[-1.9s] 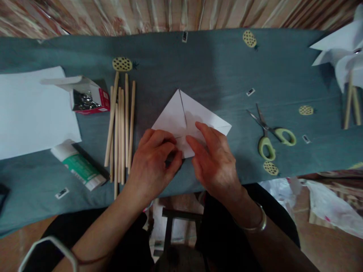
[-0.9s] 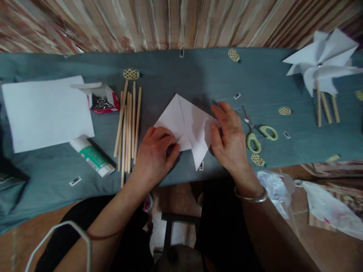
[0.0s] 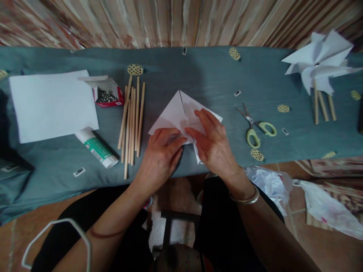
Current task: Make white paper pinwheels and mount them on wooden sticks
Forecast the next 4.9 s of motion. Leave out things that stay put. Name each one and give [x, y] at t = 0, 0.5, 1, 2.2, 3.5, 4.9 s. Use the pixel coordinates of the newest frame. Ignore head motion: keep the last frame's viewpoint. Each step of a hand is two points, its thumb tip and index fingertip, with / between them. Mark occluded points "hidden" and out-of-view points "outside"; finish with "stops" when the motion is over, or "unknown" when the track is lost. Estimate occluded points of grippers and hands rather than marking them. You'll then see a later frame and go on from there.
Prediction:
white paper pinwheel: [185, 127] [186, 128] [183, 137] [181, 132] stops
left hand: [181, 148]/[188, 140] [180, 146]/[187, 140] [163, 143]/[176, 138] [180, 160]/[183, 151] [180, 158]/[184, 152] [180, 161]/[182, 152]
right hand: [195, 139]/[184, 133] [206, 132]/[193, 117] [217, 144]/[207, 131] [191, 147]/[189, 147] [194, 147]/[181, 140] [204, 136]/[192, 122]

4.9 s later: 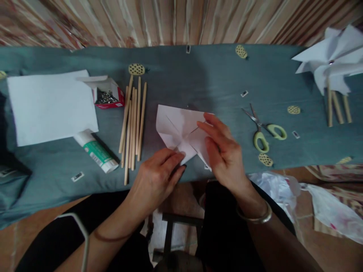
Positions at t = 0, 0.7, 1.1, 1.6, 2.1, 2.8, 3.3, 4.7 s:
white paper pinwheel: [183, 136] [185, 145] [185, 143] [184, 143] [184, 142] stops
left hand: [183, 166]/[186, 157] [161, 153]/[172, 143] [190, 179]/[195, 166] [185, 176]/[194, 162] [188, 183]/[198, 170] [186, 181]/[197, 171] [190, 181]/[199, 170] [187, 178]/[196, 168]
right hand: [209, 140]/[196, 125] [224, 147]/[217, 136] [221, 161]/[204, 150] [212, 161]/[203, 156] [198, 158]/[197, 145] [198, 160]/[195, 159] [201, 163]/[190, 157] [201, 165]/[184, 155]

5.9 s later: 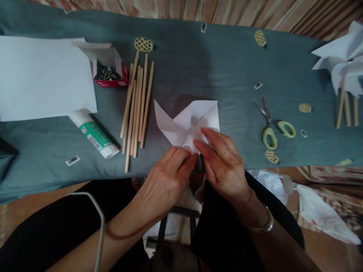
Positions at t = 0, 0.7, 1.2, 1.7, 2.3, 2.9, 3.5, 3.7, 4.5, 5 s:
white paper pinwheel: [189, 131] [190, 130] [189, 128] [189, 128] [189, 131] [190, 129] [191, 130] [185, 136] [202, 141] [209, 131]
left hand: [194, 167]/[198, 160] [193, 166]/[198, 158] [192, 166]/[196, 160] [189, 165]/[195, 164] [190, 165]/[193, 163] [190, 162]/[195, 161] [168, 150]/[177, 138] [191, 177]/[194, 160] [218, 177]/[220, 175] [200, 163]/[205, 162]
right hand: [204, 154]/[192, 145] [202, 152]/[191, 142] [196, 149]/[187, 138] [191, 143]/[182, 138] [189, 144]/[185, 143] [209, 140]/[194, 131] [223, 125]/[219, 112] [224, 143]/[220, 129] [256, 153]/[247, 138] [239, 163]/[234, 146]

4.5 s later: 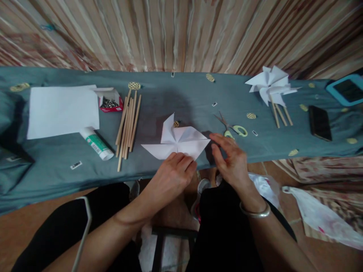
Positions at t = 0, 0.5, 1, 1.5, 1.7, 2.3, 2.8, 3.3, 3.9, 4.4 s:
white paper pinwheel: [176, 143] [179, 135] [173, 130] [178, 141] [176, 140] stops
left hand: [190, 168]/[193, 167] [175, 158]/[180, 158] [176, 153]/[179, 152] [161, 159]/[166, 158] [164, 160]/[167, 157] [167, 161]/[169, 157] [171, 165]/[180, 156] [172, 163]/[178, 155] stops
right hand: [214, 146]/[207, 137] [206, 157]/[198, 143] [193, 155]/[186, 146] [192, 157]/[186, 154] [190, 158]/[183, 153] [189, 157]/[186, 157] [184, 147]/[181, 150] [183, 147]/[179, 148] [183, 147]/[179, 147] [184, 150]/[176, 145]

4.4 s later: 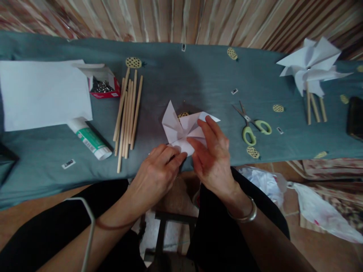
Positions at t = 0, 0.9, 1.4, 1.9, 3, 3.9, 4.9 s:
right hand: [195, 150]/[186, 143] [191, 147]/[181, 140] [191, 144]/[180, 142] [201, 143]/[185, 133] [192, 145]/[181, 137] [200, 147]/[184, 139] [213, 139]/[195, 129]

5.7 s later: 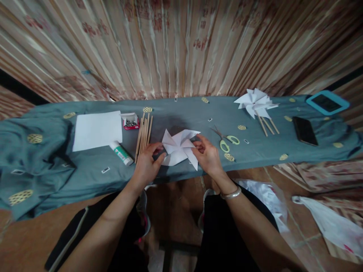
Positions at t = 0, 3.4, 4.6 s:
right hand: [193, 148]/[194, 134] [128, 120]/[128, 122] [188, 145]/[187, 146]

